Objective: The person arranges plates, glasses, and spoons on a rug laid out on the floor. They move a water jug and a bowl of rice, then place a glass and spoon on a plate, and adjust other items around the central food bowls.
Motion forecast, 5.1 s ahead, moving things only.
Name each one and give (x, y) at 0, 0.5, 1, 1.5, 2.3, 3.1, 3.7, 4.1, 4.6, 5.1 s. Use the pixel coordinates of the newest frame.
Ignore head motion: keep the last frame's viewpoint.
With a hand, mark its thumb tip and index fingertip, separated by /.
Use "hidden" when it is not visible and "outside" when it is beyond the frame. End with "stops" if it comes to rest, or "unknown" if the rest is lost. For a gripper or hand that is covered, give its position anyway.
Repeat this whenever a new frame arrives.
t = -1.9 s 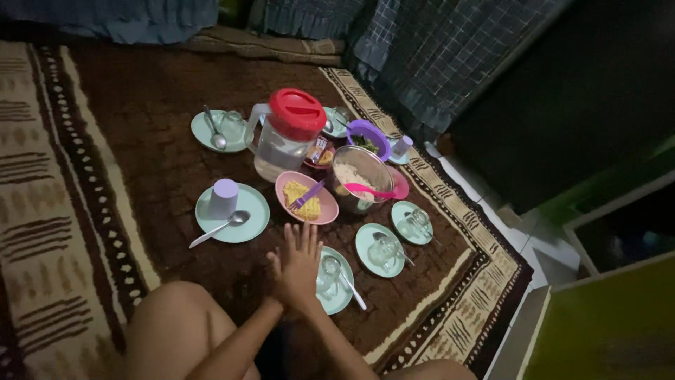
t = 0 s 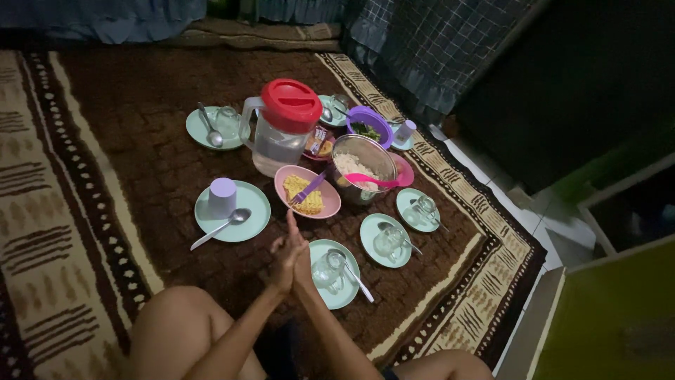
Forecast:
left hand: (278, 243)/(276, 232) (308, 244)/(301, 224) (335, 251)/(323, 220) (334, 234)/(320, 200) (346, 234)/(339, 204) (334, 249)/(346, 215) (309, 252)/(323, 219) (309, 222)/(325, 191) (326, 220)/(339, 184) (358, 235)/(377, 194)
right hand: (278, 235)/(300, 211) (286, 235)/(312, 211) (322, 233)/(348, 212) (322, 248)/(344, 221) (346, 247)/(367, 221) (350, 248)/(368, 225) (337, 251)/(354, 226) (325, 225)/(344, 201) (336, 218)/(353, 195) (344, 249)/(362, 226)

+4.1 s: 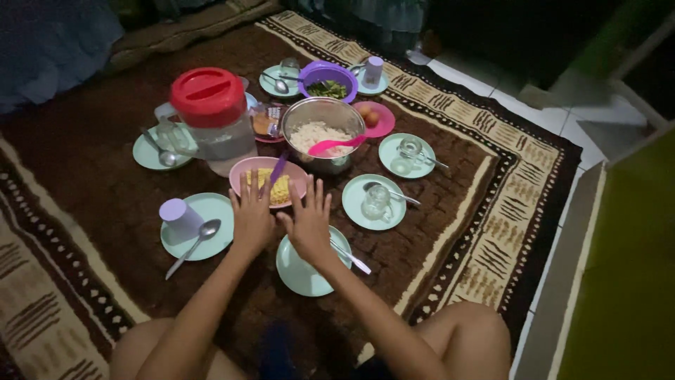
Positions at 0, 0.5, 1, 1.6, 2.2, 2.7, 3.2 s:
left hand: (267, 214)/(270, 177) (287, 205)/(282, 164) (298, 219)/(296, 169) (283, 202)/(281, 161) (264, 179)/(265, 142) (264, 166)/(248, 130) (238, 139)/(230, 131)
right hand: (277, 215)/(291, 182) (291, 201)/(302, 170) (307, 232)/(318, 201) (294, 211)/(301, 179) (293, 189)/(296, 151) (291, 173)/(294, 130) (327, 173)/(326, 158)

